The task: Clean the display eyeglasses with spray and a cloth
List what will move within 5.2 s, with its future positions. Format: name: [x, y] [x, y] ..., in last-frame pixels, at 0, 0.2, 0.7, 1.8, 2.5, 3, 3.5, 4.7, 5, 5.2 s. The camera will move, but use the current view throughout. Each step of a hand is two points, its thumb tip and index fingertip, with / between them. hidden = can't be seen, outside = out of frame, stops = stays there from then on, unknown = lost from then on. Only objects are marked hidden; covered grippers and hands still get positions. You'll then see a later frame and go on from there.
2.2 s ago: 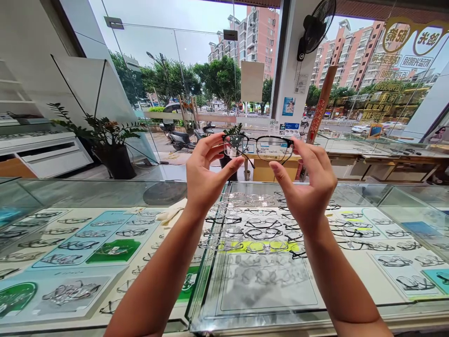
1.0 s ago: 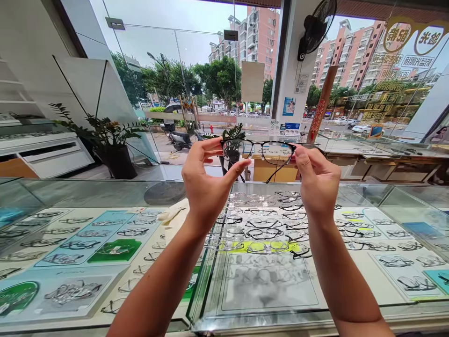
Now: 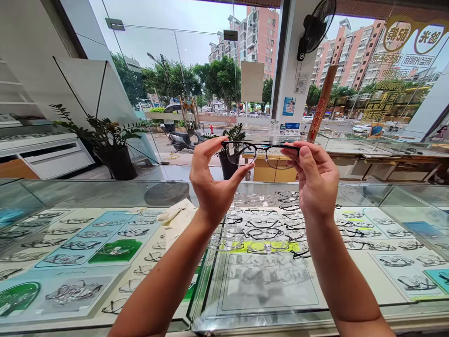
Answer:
black-rimmed eyeglasses: [261, 154] [261, 153] [263, 153] [256, 152] [259, 147] [267, 158] [276, 152] [339, 213] hidden hidden
left hand: [253, 166]/[225, 140] [253, 165]/[225, 141] [256, 169]/[224, 139] [253, 163]/[223, 138] [242, 151]/[248, 155] [251, 164]/[259, 174] [260, 168]/[273, 181] [275, 190]/[264, 191] stops
right hand: [302, 148]/[295, 146] [302, 148]/[293, 146] [301, 147]/[297, 147] [290, 149]/[286, 151] [269, 170]/[270, 159] [263, 175]/[262, 173] [275, 176]/[276, 175] [333, 211]/[333, 212] stops

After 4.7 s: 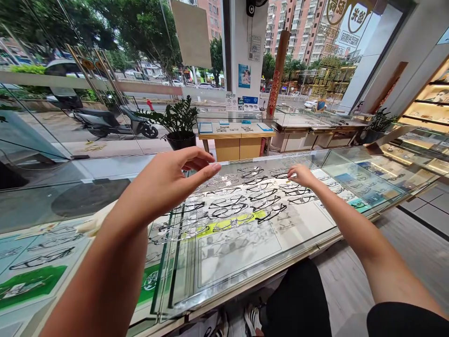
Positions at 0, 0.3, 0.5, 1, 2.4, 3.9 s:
black half-rim eyeglasses: hidden hidden hidden [289, 173] [214, 190] [211, 196]
left hand: [223, 166]/[215, 170] [224, 167]/[216, 172] [225, 169]/[216, 172] [213, 171]/[211, 177] [197, 189]/[195, 192] [210, 199]/[204, 204]
right hand: [288, 179]/[288, 180] [287, 181]/[287, 182] [288, 181]/[288, 183] [288, 171]/[287, 173] [220, 188]/[214, 189] [217, 198]/[209, 198]

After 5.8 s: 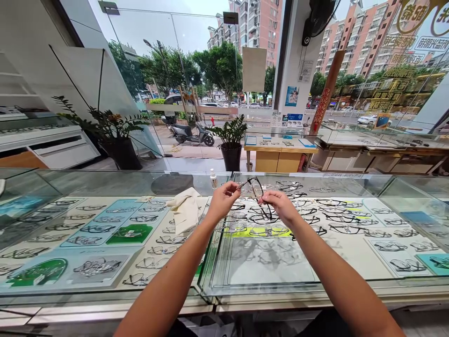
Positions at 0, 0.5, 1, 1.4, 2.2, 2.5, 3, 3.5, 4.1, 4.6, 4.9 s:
black half-rim eyeglasses: [258, 195] [262, 191] [265, 188] [262, 190] [264, 187] [269, 180] [280, 175] [282, 174] [283, 174] [281, 178] [278, 186]
small white spray bottle: [213, 180] [213, 180] [213, 180] [213, 180] [213, 180] [213, 180] [213, 180] [213, 180] [215, 177] [242, 187] [242, 197]
left hand: [241, 190]/[239, 192] [227, 183]/[228, 183] [258, 198]/[257, 200] [262, 203]/[260, 202] [256, 199]/[253, 199] [250, 193]/[248, 195] [219, 182]/[218, 193] unknown
right hand: [262, 197]/[261, 202] [266, 191]/[268, 197] [271, 189]/[271, 195] [270, 193]/[269, 198] [272, 187]/[271, 193] [274, 185]/[273, 186] [284, 179]/[283, 180] [286, 178]/[284, 178] [286, 178]/[284, 178] [283, 182]/[281, 182] [277, 188]/[276, 189]

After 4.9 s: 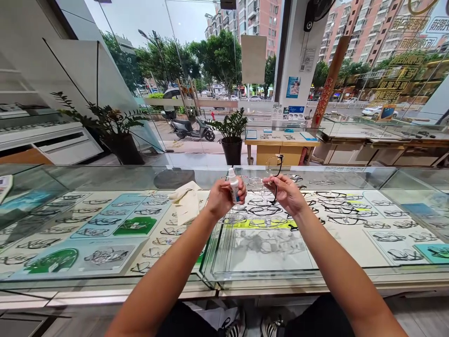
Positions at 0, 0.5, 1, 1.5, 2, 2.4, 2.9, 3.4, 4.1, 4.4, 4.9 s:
black half-rim eyeglasses: [275, 178] [262, 189] [256, 196] [265, 187] [267, 184] [267, 183] [268, 182] [270, 181] [274, 148] [263, 152] [272, 147]
small white spray bottle: [234, 185] [223, 188] [234, 189] [244, 199] [206, 173] [204, 180] stops
cream cleaning cloth: [186, 201] [186, 201] [186, 201] [186, 201] [186, 201] [186, 201] [186, 202] [159, 183] [248, 181] [243, 175] [253, 176]
left hand: [233, 183]/[238, 188] [225, 176]/[234, 198] [245, 185]/[240, 197] [257, 200]/[243, 206] [216, 177]/[215, 176] [213, 184]/[210, 180] [188, 193]/[188, 188] [173, 157]/[173, 160] [246, 141]/[244, 152] [241, 138]/[239, 148] [257, 156]/[253, 156]
right hand: [274, 179]/[274, 181] [258, 190]/[262, 194] [249, 198]/[254, 202] [260, 186]/[262, 191] [264, 183]/[266, 187] [264, 183]/[265, 187] [265, 183]/[266, 186] [268, 181]/[267, 184] [273, 138]/[270, 142] [262, 144]/[260, 147] [265, 141]/[265, 145]

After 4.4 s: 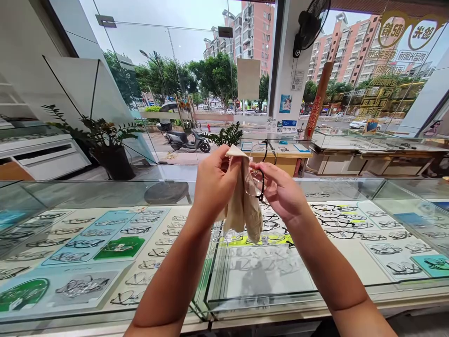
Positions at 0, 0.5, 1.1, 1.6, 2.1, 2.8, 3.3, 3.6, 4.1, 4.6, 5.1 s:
black half-rim eyeglasses: [261, 171] [270, 166] [269, 156] [278, 152] [278, 153] [260, 150] [257, 147] [259, 149] [271, 152] stops
cream cleaning cloth: [242, 195] [252, 194] [261, 207] [265, 185] [269, 190] [247, 165] [251, 165] [254, 170] [264, 180] [263, 186] [256, 185]
left hand: [239, 158]/[237, 167] [255, 177]/[251, 176] [272, 177]/[264, 187] [277, 167]/[276, 162] [276, 177]/[279, 173] [261, 158]/[258, 167] [258, 155]/[254, 163] [262, 158]/[255, 163] [275, 171]/[270, 168] [270, 175]/[271, 173] [266, 165]/[267, 174]
right hand: [260, 164]/[257, 166] [263, 161]/[263, 164] [266, 161]/[268, 165] [273, 157]/[273, 160] [280, 155]/[278, 160] [259, 164]/[268, 185] [267, 168]/[266, 174] [277, 153]/[279, 174] [269, 155]/[264, 157] stops

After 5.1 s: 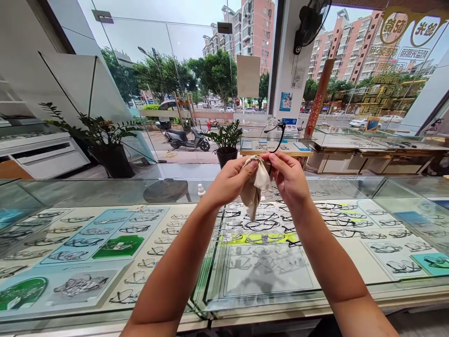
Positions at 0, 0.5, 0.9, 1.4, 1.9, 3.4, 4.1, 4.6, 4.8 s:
black half-rim eyeglasses: [272, 153] [272, 157] [270, 160] [270, 164] [273, 171] [254, 182] [268, 173] [267, 157] [267, 165]
cream cleaning cloth: [255, 183] [224, 201] [235, 204] [232, 204] [221, 200] [213, 210] [215, 202] [213, 199] [213, 203]
left hand: [266, 162]/[267, 172] [252, 160]/[248, 161] [257, 173]/[249, 170] [252, 170]/[240, 170] [237, 162]/[231, 161] [248, 174]/[253, 173] [237, 158]/[237, 157] [231, 154]/[229, 151] [240, 161]/[237, 160]
right hand: [269, 154]/[263, 156] [273, 156]/[268, 161] [270, 161]/[267, 167] [269, 166]/[266, 172] [273, 173]/[273, 181] [280, 196]/[284, 202] [308, 177]/[280, 158] [280, 178]/[282, 151] [281, 172]/[276, 164]

